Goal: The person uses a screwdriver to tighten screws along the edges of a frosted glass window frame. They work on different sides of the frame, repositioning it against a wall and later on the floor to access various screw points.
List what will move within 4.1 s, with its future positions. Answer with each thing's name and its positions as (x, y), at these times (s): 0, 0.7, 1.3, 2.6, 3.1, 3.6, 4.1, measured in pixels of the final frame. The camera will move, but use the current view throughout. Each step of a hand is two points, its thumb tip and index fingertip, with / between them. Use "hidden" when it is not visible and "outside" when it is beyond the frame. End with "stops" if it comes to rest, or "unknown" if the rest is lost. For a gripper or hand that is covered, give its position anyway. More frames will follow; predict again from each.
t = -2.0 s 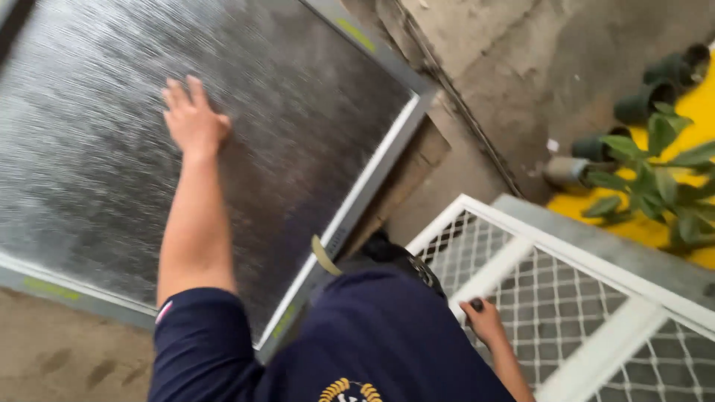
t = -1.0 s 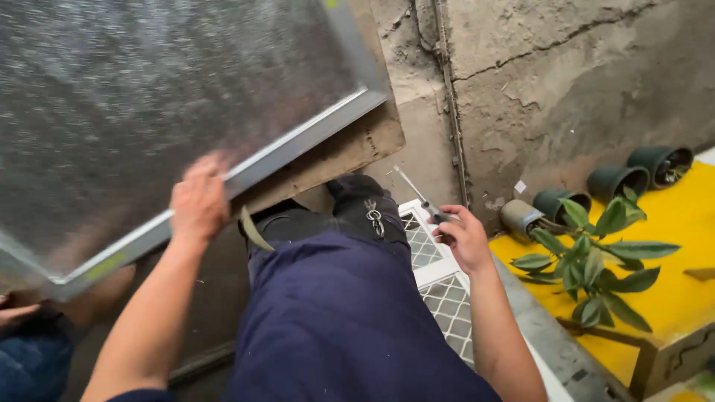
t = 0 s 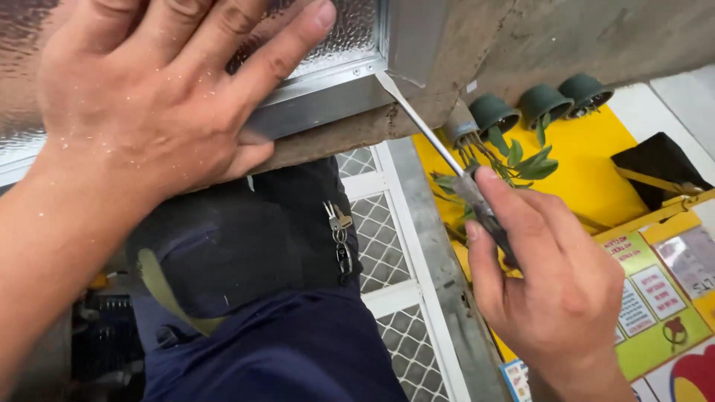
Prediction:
flathead screwdriver with black handle: (464, 182) (431, 163) (463, 142) (438, 139) (454, 138) (435, 153) (418, 143)
aluminum-framed frosted glass window: (246, 50) (138, 50) outside (242, 37) (302, 34) (258, 35) (285, 42)
left hand: (248, 87)/(320, 5) (254, 96)/(316, 8) (277, 52)/outside (261, 118)/(334, 16) (262, 118)/(344, 5) (261, 138)/(334, 19) (261, 129)/(330, 17)
right hand: (483, 215)/(488, 176) (455, 201)/(446, 147) (491, 190)/(485, 129) (457, 179)/(462, 123) (472, 185)/(477, 128) (450, 194)/(451, 129) (432, 190)/(440, 127)

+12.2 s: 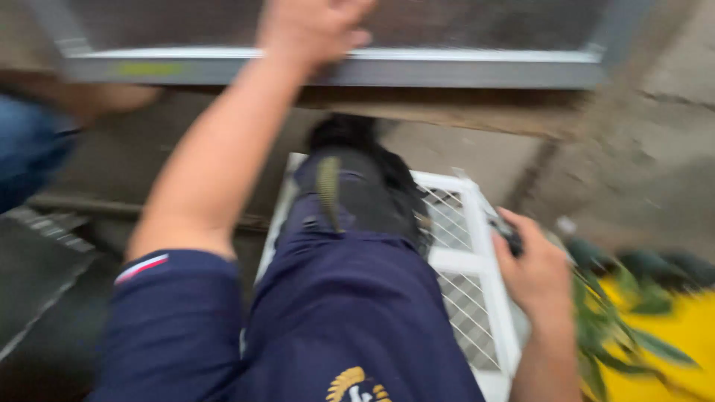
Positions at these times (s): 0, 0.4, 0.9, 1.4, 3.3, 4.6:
flathead screwdriver with black handle: (503, 229) (442, 249) (380, 191) (371, 174) (40, 28) (26, 22)
aluminum-framed frosted glass window: (357, 25) outside outside outside outside outside
left hand: (361, 31)/outside (347, 95)/(370, 11) (301, 5)/outside outside outside outside/(70, 5)
right hand: (498, 239)/(501, 212) (437, 258)/(443, 234) (380, 202)/(387, 188) (372, 180)/(380, 173) (26, 52)/(53, 22) (17, 36)/(32, 18)

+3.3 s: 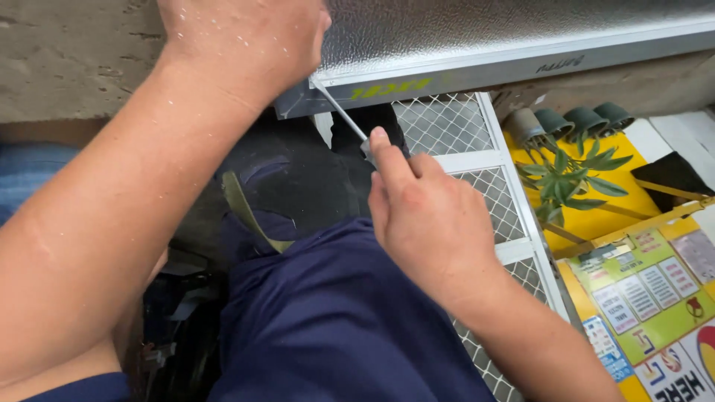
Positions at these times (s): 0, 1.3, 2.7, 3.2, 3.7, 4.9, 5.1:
flathead screwdriver with black handle: (366, 144) (353, 142) (372, 138) (372, 117) (374, 111) (369, 132) (374, 118)
aluminum-framed frosted glass window: (480, 31) (458, 42) hidden hidden hidden (411, 37) (413, 31)
left hand: (305, 13)/(293, 33) (281, 27)/(283, 55) unknown
right hand: (378, 185)/(378, 132) (357, 166)/(364, 137) (380, 176)/(383, 129) (383, 153)/(378, 96) (396, 146)/(375, 91) (379, 170)/(376, 110) (394, 170)/(382, 106)

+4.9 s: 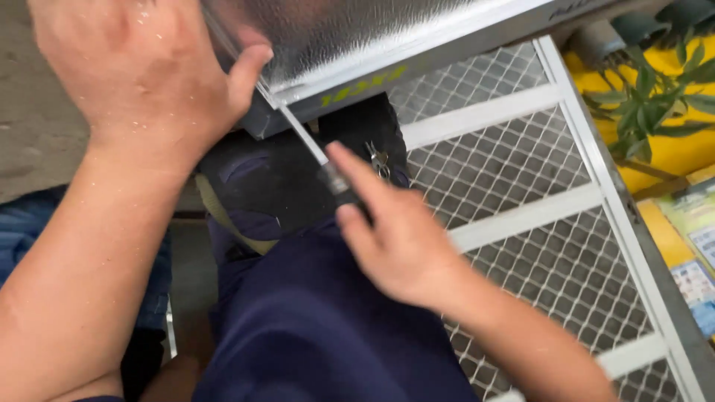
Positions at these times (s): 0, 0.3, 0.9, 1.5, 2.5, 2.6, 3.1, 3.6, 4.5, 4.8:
flathead screwdriver with black handle: (328, 171) (332, 154) (318, 135) (319, 143) (372, 171) (370, 176) (315, 171) (316, 164) (314, 151) (299, 150)
aluminum-framed frosted glass window: (369, 36) (370, 27) (374, 5) (365, 7) outside outside outside outside outside outside
left hand: (238, 35)/outside (248, 24)/(173, 20) (238, 2)/(194, 27) (245, 30)/(176, 16) unknown
right hand: (345, 211)/(334, 143) (362, 207)/(339, 138) (342, 181)/(330, 112) (343, 160)/(304, 137) (363, 218)/(369, 163) (372, 215)/(378, 159) (346, 204)/(313, 156) (339, 208)/(317, 146) (343, 212)/(314, 153) (327, 202)/(299, 140)

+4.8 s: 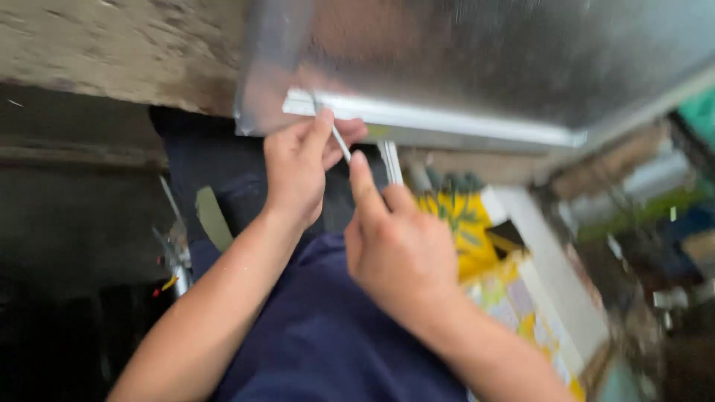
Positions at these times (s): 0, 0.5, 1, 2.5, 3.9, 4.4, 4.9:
flathead screwdriver with black handle: (349, 159) (366, 178) (367, 173) (382, 172) (391, 170) (379, 161) (398, 162)
aluminum-framed frosted glass window: (458, 65) (426, 66) (384, 32) (406, 18) (420, 64) (414, 59) (425, 62)
left hand: (327, 107)/(348, 120) (331, 112)/(357, 119) (319, 102)/(351, 110) (333, 106)/(361, 115) (359, 108)/(376, 120) (358, 106)/(377, 117) (368, 107)/(384, 119)
right hand: (356, 211)/(355, 150) (382, 228)/(375, 173) (375, 213)/(378, 162) (388, 210)/(387, 159) (403, 204)/(400, 154) (388, 205)/(388, 159) (410, 197)/(404, 147)

